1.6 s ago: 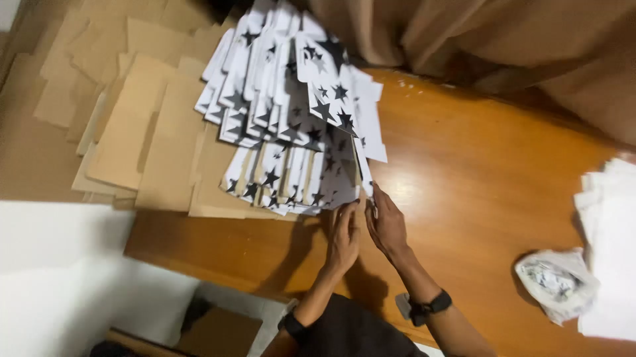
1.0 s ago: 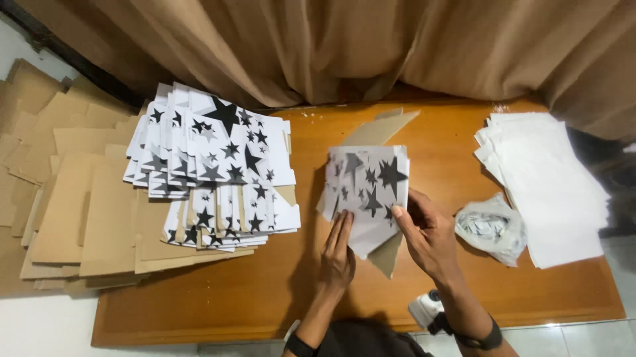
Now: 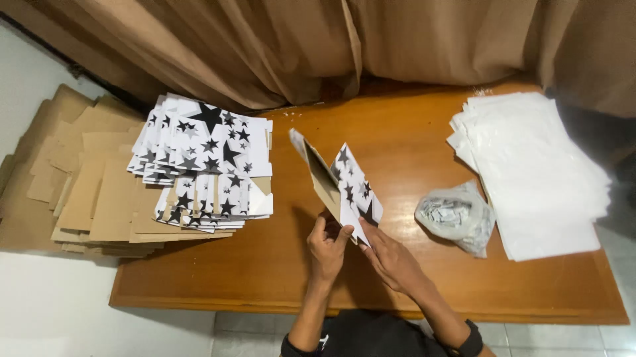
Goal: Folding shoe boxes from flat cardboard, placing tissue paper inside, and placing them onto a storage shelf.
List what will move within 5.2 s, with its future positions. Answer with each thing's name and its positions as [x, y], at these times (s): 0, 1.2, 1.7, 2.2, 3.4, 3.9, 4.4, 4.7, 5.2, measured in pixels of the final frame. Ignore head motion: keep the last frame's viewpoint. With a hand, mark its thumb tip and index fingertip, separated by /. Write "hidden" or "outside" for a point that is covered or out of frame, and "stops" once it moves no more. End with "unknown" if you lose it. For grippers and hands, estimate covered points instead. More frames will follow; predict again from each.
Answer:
star-patterned cardboard shoe box: [343, 193] [362, 221] [347, 214] [371, 217] [363, 213] [363, 210] [350, 214] stops
left hand: [351, 226]/[343, 220] [356, 224]/[325, 207] [293, 237]/[283, 217] [331, 234]/[322, 211] [378, 236]/[353, 208] [374, 237]/[348, 207] [360, 224]/[333, 204] [362, 222]/[332, 204] [356, 223]/[331, 206]
right hand: [363, 247]/[361, 220] [368, 235]/[364, 227] [391, 198]/[380, 194] [407, 198]/[407, 193] [367, 275]/[377, 214] [368, 275]/[379, 216] [380, 252]/[381, 219] [382, 247]/[375, 219] [367, 246]/[375, 219]

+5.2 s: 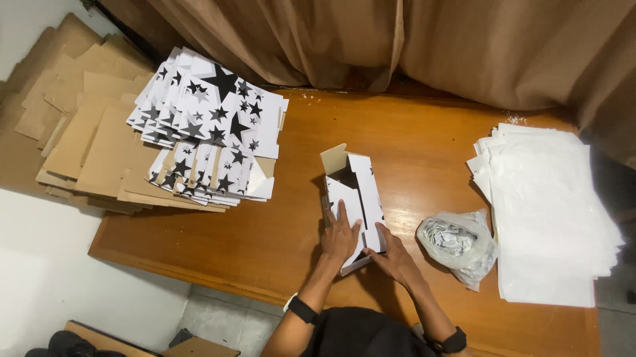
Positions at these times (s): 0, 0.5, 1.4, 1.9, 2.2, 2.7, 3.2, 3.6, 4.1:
star-patterned cardboard shoe box: [353, 210] [356, 228] [359, 231] [360, 232] [358, 232] [364, 230] stops
left hand: [359, 224]/[337, 201] [328, 182]/[320, 178] [312, 217]/[307, 199] [313, 219]/[314, 192] [311, 220]/[306, 192] [323, 232]/[315, 207] [324, 232]/[315, 207] [320, 228]/[312, 206] [341, 235]/[327, 212]
right hand: [366, 251]/[379, 223] [384, 263]/[384, 231] [403, 238]/[398, 226] [401, 226]/[407, 218] [402, 241]/[398, 227] [410, 219]/[416, 208] [373, 246]/[368, 215] [372, 245]/[370, 225] [391, 245]/[392, 220]

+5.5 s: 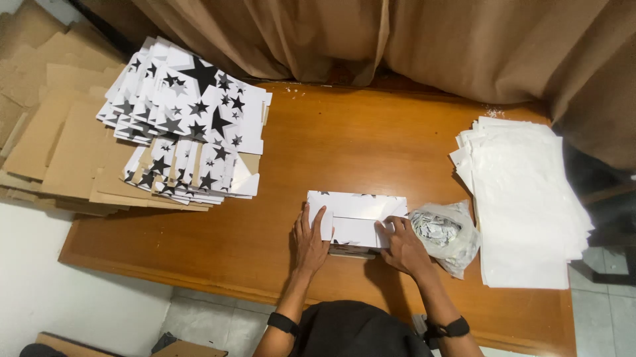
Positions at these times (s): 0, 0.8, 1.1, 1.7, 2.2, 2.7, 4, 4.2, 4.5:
star-patterned cardboard shoe box: [356, 221] [358, 221] [357, 220] [358, 222] [358, 221] [360, 222] [369, 178] [370, 192] [359, 217]
left hand: [333, 229]/[324, 207] [332, 234]/[330, 217] [331, 237]/[333, 218] [333, 237]/[333, 218] [335, 237]/[333, 218] [333, 239]/[334, 221] [315, 216]/[294, 195] [315, 218]/[303, 202] [313, 238]/[307, 232]
right hand: [385, 252]/[378, 223] [382, 231]/[394, 208] [384, 230]/[405, 206] [376, 239]/[383, 225] [382, 229]/[391, 213] [381, 225]/[407, 209] [435, 212]/[437, 198] [419, 216]/[427, 221] [406, 237]/[416, 233]

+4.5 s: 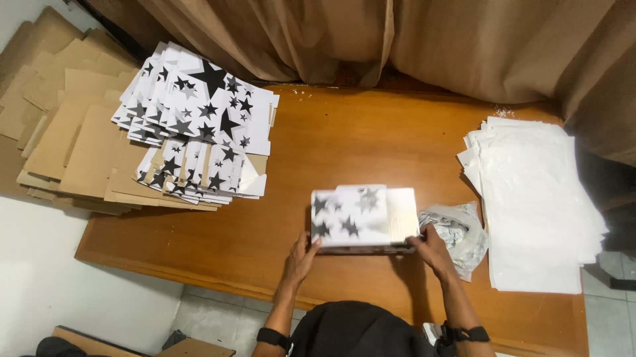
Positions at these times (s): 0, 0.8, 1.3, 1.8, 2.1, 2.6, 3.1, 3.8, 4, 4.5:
left hand: [318, 238]/[311, 233] [308, 231]/[319, 248] [311, 214]/[299, 210] [308, 231]/[311, 229] [298, 224]/[306, 209] [321, 217]/[319, 200] [330, 245]/[318, 223] [329, 249]/[328, 237] [348, 255]/[350, 247] [396, 282]/[401, 272]
right hand: [410, 238]/[420, 235] [380, 239]/[400, 208] [396, 233]/[420, 218] [412, 222]/[418, 232] [432, 219]/[421, 212] [399, 234]/[411, 201] [392, 252]/[413, 220] [401, 265]/[426, 238] [403, 278]/[429, 253] [445, 310]/[474, 299]

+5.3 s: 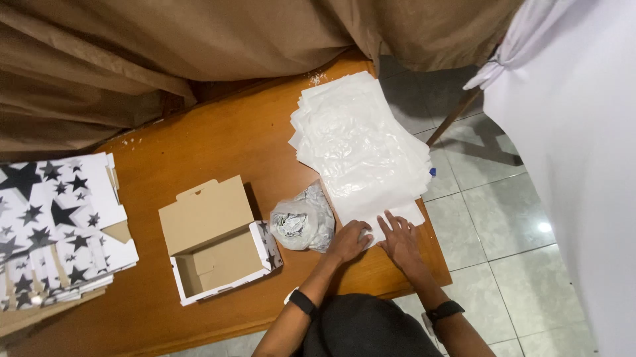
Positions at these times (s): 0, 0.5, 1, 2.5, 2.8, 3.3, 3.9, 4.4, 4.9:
white tissue paper sheet: [363, 157] [368, 159] [354, 171] [194, 260] [209, 249] [195, 253] [199, 257] [228, 258] [231, 260]
left hand: [371, 236]/[368, 228] [371, 232]/[376, 224] [303, 250]/[294, 222] [147, 263]/[148, 256] [171, 257]/[169, 263] [159, 261]/[155, 262] [206, 277]/[199, 254] [226, 276]/[222, 243] [225, 270]/[231, 242]
right hand: [379, 245]/[380, 218] [383, 228]/[381, 222] [383, 232]/[377, 225] [217, 230]/[226, 227] [238, 213]/[252, 213] [231, 216]/[244, 198] [229, 261]/[213, 245] [262, 258]/[241, 234] [267, 241]/[248, 233]

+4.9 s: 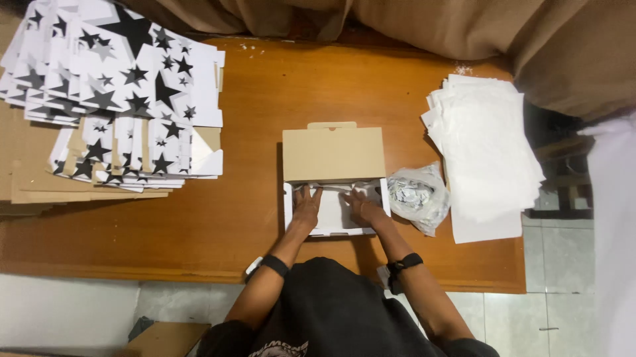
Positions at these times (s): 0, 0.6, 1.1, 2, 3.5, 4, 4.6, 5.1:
star-patterned cardboard shoe box: [334, 180] [334, 180] [334, 180] [338, 181] [329, 200] stops
small silica gel packet: hidden hidden [413, 196] [314, 204] hidden hidden hidden hidden
left hand: [306, 215]/[321, 188] [350, 205]/[347, 195] [350, 207]/[347, 197] [282, 161]/[267, 156] [312, 229]/[317, 214] [313, 232]/[317, 217] [316, 229]/[318, 219] [318, 233]/[320, 220]
right hand: [356, 202]/[343, 187] [416, 200]/[414, 192] [411, 194]/[411, 192] [381, 157]/[401, 150] [342, 230]/[371, 201] [345, 231]/[373, 202] [337, 238]/[330, 228] [340, 234]/[332, 223]

